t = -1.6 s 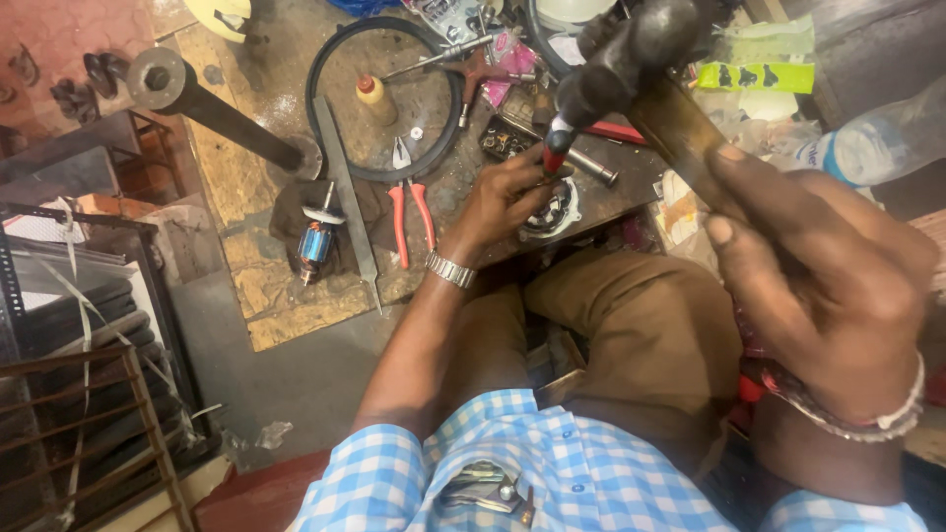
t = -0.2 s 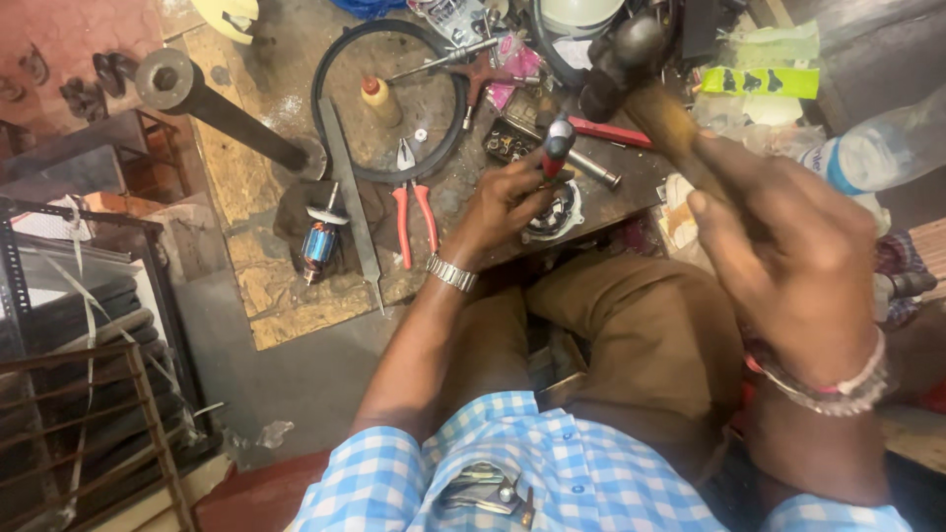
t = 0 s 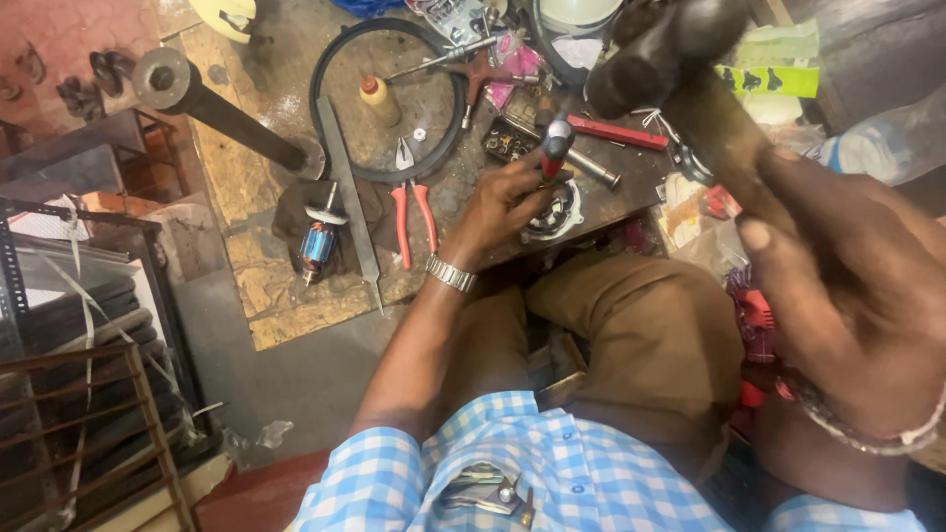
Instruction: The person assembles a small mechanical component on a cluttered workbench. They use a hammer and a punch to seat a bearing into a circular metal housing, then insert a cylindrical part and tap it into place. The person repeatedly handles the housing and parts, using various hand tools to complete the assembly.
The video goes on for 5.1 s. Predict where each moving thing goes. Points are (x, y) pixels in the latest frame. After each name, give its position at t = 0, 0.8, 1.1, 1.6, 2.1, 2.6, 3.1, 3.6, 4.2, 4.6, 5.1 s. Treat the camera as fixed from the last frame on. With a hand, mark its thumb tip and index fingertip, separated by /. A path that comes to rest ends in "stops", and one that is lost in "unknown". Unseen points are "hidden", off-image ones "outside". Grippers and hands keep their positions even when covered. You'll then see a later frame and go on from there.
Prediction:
ball-peen hammer with wooden handle: (709, 118) (674, 111) (646, 132) (640, 150) (637, 160) (617, 120) (602, 92) stops
red and green handled screwdriver: (548, 167) (552, 171) (552, 172) (557, 170) (557, 170) (553, 181) (544, 198) (475, 194) (464, 189) (559, 166) (552, 162)
dark-handled punch with metal cap: (557, 140) (560, 143) (559, 146) (561, 154) (557, 150) (552, 146) (538, 120) (598, 84) (699, 63) (673, 57) (673, 57)
left hand: (555, 197)/(558, 178) (556, 200)/(565, 178) (555, 201)/(565, 178) (554, 199)/(564, 178) (558, 198)/(563, 177) (543, 199)/(552, 188) (527, 179)/(547, 152) (505, 181)/(509, 155) (438, 226)/(434, 206) (519, 209)/(519, 187) (547, 198)/(547, 179)
right hand: (749, 226)/(778, 168) (709, 201)/(724, 146) (700, 212)/(713, 161) (694, 228)/(704, 178) (699, 219)/(704, 162) (645, 167)/(628, 128) (565, 172)/(567, 133) (616, 138)/(619, 115) (666, 116)/(694, 72) (560, 172)/(592, 104) (578, 158)/(592, 98)

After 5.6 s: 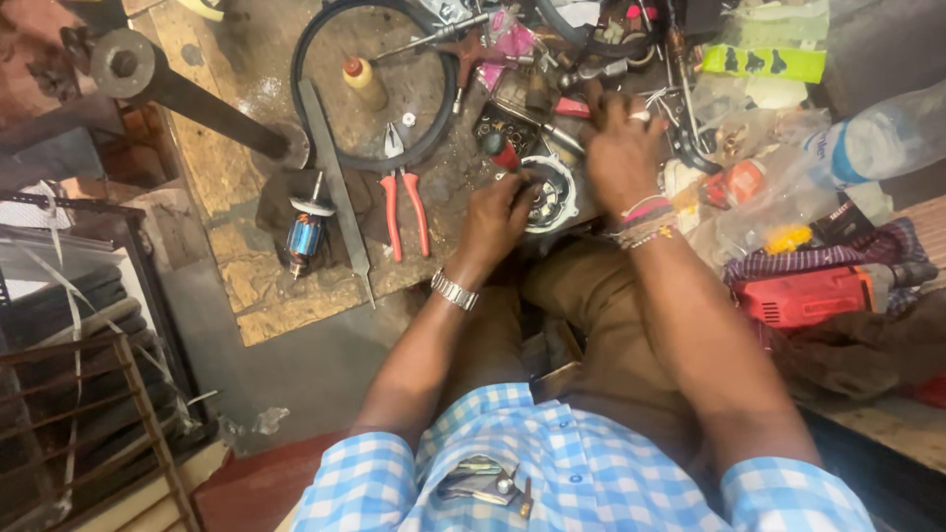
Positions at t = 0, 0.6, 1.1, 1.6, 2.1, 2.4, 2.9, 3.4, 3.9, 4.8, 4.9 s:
red and green handled screwdriver: (507, 160) (507, 161) (519, 162) (529, 167) (525, 162) (528, 152) (569, 161) (560, 168) (541, 166) (550, 162) (539, 146)
cylindrical steel rod: (559, 136) (564, 140) (589, 100) hidden hidden (747, 81) hidden (645, 150) (691, 122) (554, 120) (639, 61)
right hand: (590, 147)/(586, 141) (588, 150)/(591, 141) (611, 119)/(610, 88) (644, 157)/(650, 86) (691, 129)/(717, 75) (698, 130)/(727, 78) (718, 170)/(750, 110) (641, 201)/(626, 144) (681, 171)/(697, 125) (621, 172)/(607, 126) (648, 135)/(648, 101)

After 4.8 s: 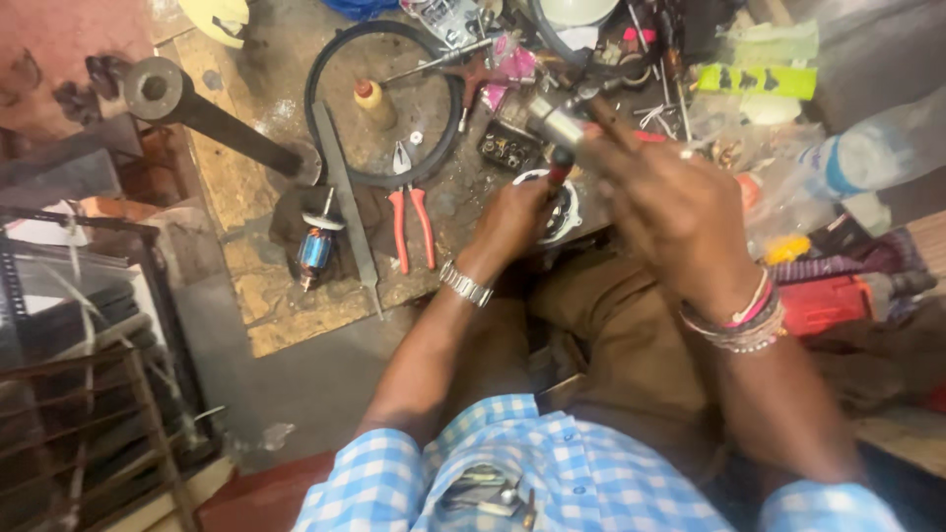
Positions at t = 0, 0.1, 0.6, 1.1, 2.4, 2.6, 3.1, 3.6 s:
red and green handled screwdriver: (556, 174) (545, 159) (480, 192) (413, 155) (437, 155) stops
cylindrical steel rod: (562, 129) (640, 77) (594, 149) hidden (612, 168) (612, 168) hidden hidden
left hand: (553, 202)/(553, 193) (549, 201)/(547, 190) (441, 236)/(430, 234) (402, 222)/(396, 194) (486, 169)/(491, 133) (489, 166)/(494, 136) (497, 158)/(497, 135) (502, 155)/(504, 140)
right hand: (624, 182)/(611, 139) (651, 148)/(651, 116) (620, 173)/(615, 159) (558, 110)/(552, 78) (527, 154)/(525, 132) (535, 146)/(526, 130) (549, 155)/(535, 132) (545, 163)/(540, 140)

